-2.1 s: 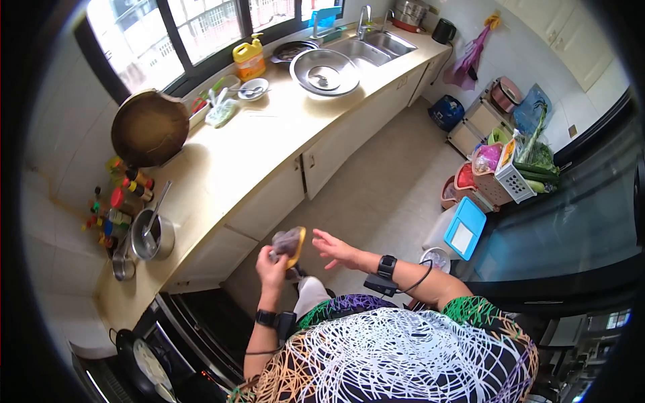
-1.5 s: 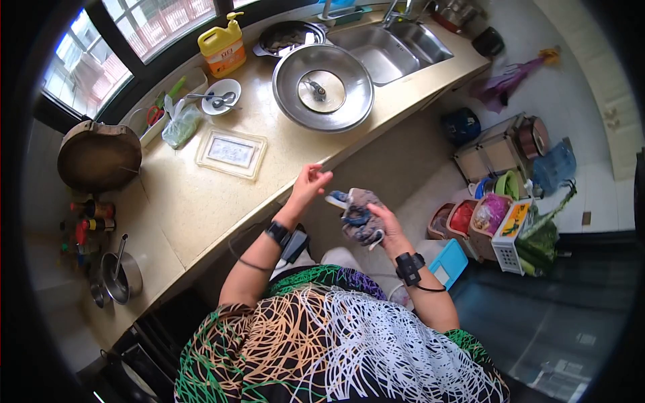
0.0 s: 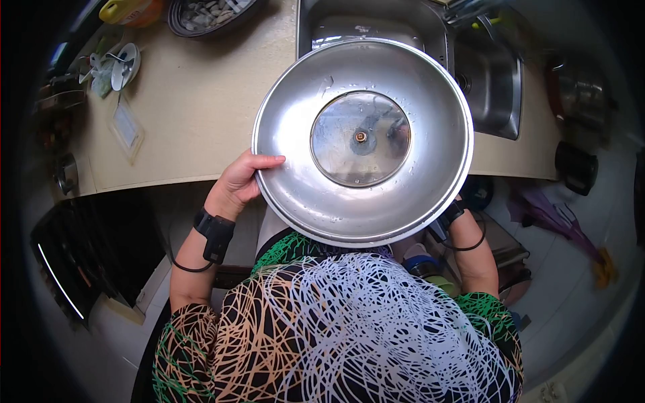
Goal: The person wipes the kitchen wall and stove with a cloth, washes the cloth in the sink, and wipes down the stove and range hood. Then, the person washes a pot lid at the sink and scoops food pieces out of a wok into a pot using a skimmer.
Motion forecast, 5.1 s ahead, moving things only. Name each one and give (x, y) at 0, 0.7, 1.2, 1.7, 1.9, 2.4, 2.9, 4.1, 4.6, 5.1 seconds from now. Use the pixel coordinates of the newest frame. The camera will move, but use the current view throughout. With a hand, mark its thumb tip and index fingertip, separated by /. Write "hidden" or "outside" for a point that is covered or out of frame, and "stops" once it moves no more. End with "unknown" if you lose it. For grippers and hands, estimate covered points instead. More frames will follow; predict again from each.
steel pot lid with glass center: (362, 139) (463, 165) (457, 168) (458, 158) (480, 165) (436, 137) (452, 142) (441, 134) (494, 130) (481, 114)
left hand: (280, 160)/(291, 147) (334, 155)/(341, 147) (325, 154)/(333, 145) (329, 157)/(338, 145) (334, 153)/(341, 141) (348, 146)/(354, 133) (359, 150)/(364, 131) (353, 140)/(359, 131) (362, 139)/(373, 133) (356, 129)/(369, 131)
right hand: (427, 161)/(432, 147) (445, 155)/(450, 140) (445, 151)/(458, 129) (447, 129)/(446, 118) (472, 113)/(463, 107) (386, 162)/(379, 154) (355, 149)/(361, 126) (525, 107)/(518, 92) (445, 103)/(439, 98) (450, 107)/(443, 115)

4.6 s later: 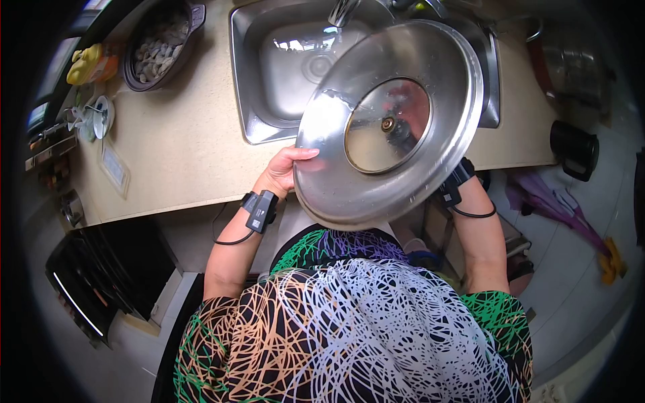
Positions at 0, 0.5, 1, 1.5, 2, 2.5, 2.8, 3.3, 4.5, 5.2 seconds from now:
steel pot lid with glass center: (388, 125) (375, 104) (431, 145) (408, 108) (407, 108) (422, 104) (415, 102) (399, 106) (412, 121) (447, 72)
left hand: (314, 150)/(329, 141) (311, 140)/(327, 139) (367, 128)/(375, 129) (345, 112)/(352, 111) (347, 115)/(354, 115) (362, 114)/(369, 115) (360, 114)/(366, 116) (342, 116)/(347, 114) (339, 134)/(352, 131) (378, 104)/(411, 134)
right hand: (408, 94)/(400, 90) (417, 98)/(411, 108) (494, 125)/(487, 113) (471, 60)/(470, 44) (462, 68)/(454, 57) (482, 87)/(460, 87) (473, 94)/(456, 94) (467, 72)/(455, 72) (450, 114)/(430, 106) (478, 96)/(478, 86)

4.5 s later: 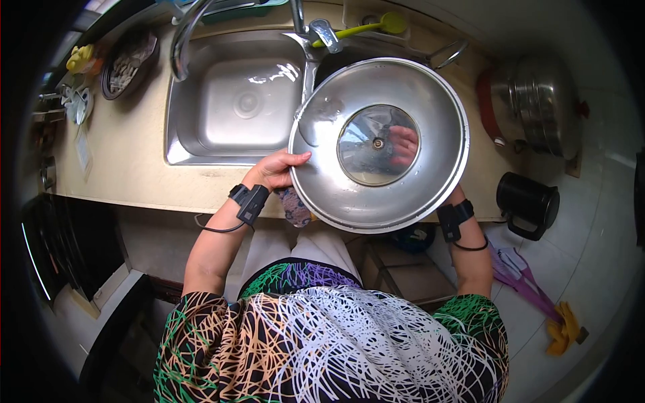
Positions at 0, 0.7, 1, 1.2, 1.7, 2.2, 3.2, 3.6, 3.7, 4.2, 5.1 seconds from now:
steel pot lid with glass center: (379, 144) (418, 99) (463, 108) (453, 117) (411, 115) (372, 109) (385, 105) (374, 103) (368, 101) (360, 92) (71, 245)
clear rectangular plastic tray: (83, 151) (83, 151) (83, 151) (83, 151) (83, 151) (75, 139) (201, 135) (231, 169) (228, 168) (177, 167) (95, 330)
left hand: (307, 154)/(320, 150) (346, 126)/(376, 157) (296, 124)/(303, 128) (209, 118)/(213, 117) (106, 142)/(118, 146) (105, 144)/(106, 145) (204, 128)/(205, 122) (233, 147)/(234, 141) (232, 145)/(233, 137) (223, 146)/(219, 131) (114, 310)/(110, 306)
right hand: (416, 141)/(397, 130) (446, 125)/(447, 114) (483, 132)/(477, 129) (474, 138)/(466, 138) (432, 135)/(420, 138) (388, 132)/(375, 133) (401, 125)/(395, 127) (395, 122)/(387, 122) (393, 119)/(385, 116) (388, 107)/(381, 101) (71, 242)/(75, 245)

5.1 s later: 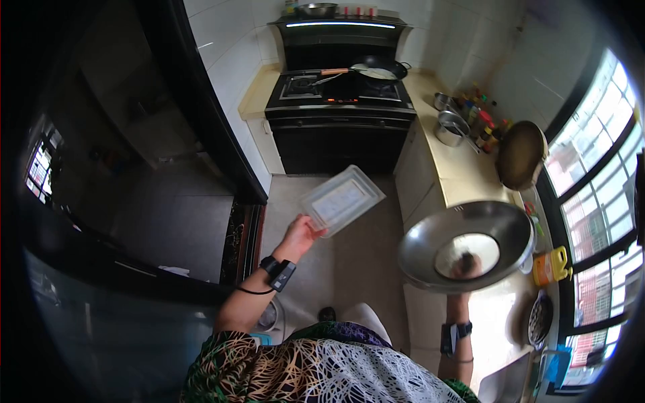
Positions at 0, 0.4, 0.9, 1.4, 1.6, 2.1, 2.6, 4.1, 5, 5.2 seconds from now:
steel pot lid with glass center: (467, 248) (344, 107) (267, 60) (257, 57) (259, 57) (260, 60) stops
clear rectangular plastic tray: (341, 199) (277, 119) (250, 80) (259, 77) (262, 76) (269, 73) (269, 72) (263, 69) hidden hidden
left hand: (310, 216)/(315, 209) (263, 143)/(267, 139) (257, 101)/(258, 96) (256, 81)/(258, 81) (257, 83)/(259, 83) (263, 87)/(263, 88) (267, 83)/(264, 85) (265, 81)/(260, 82) (288, 74)/(290, 74) (310, 76)/(312, 69)
right hand: (474, 256)/(467, 261) (355, 104)/(353, 103) (279, 50)/(279, 53) (266, 47)/(268, 48) (269, 47)/(271, 48) (270, 50)/(272, 51) (270, 50)/(272, 51) (261, 54)/(264, 53) (316, 44)/(316, 45) (320, 57)/(322, 56)

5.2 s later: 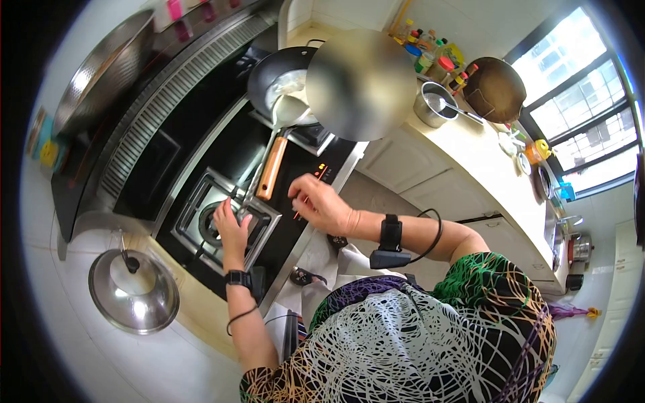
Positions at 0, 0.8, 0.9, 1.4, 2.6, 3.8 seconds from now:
long metal spatula: (271, 143) (272, 137) (280, 131) (314, 111) (313, 116) (313, 119)
metal skimmer: (453, 109) (453, 109) (453, 109) (453, 109) (444, 104) (409, 83)
steel pot: (436, 105) (436, 105) (436, 105) (436, 105) (436, 105) (401, 101)
left hand: (245, 218)/(229, 201) (224, 186)/(221, 184) (229, 173)/(225, 172) (302, 134)/(293, 132) (312, 133)/(315, 148) (332, 149)/(333, 164)
right hand: (298, 200)/(298, 193) (350, 165)/(347, 165) (354, 151)/(350, 152) (392, 134)/(387, 135) (463, 115)/(466, 117) (425, 106)/(424, 112)

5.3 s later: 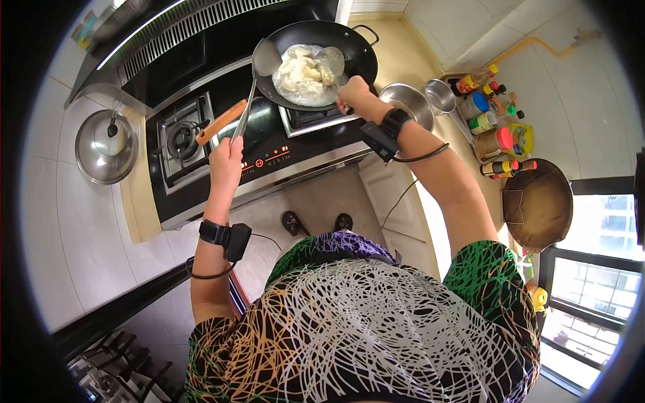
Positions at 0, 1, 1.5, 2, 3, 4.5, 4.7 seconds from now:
long metal spatula: (249, 101) (243, 98) (242, 100) (256, 100) (270, 100) stops
metal skimmer: (340, 81) (316, 76) (357, 88) (442, 137) (376, 66) (459, 140) (457, 135)
large scoop of pale food pieces: (305, 73) (299, 53) (317, 57) (421, 106) hidden (414, 124) (414, 124)
small scoop of pale food pieces: hidden hidden (337, 87) (337, 87) (337, 87) (436, 108) (420, 119)
left hand: (238, 136)/(238, 149) (227, 142)/(231, 154) (226, 143)/(231, 155) (241, 139)/(245, 153) (258, 144)/(257, 156) (258, 144)/(260, 157) (260, 141)/(263, 154)
right hand: (338, 92)/(338, 98) (311, 79)/(309, 82) (364, 96)/(358, 102) (446, 152)/(441, 157) (377, 83)/(378, 88) (461, 161)/(457, 163) (457, 163)/(459, 162)

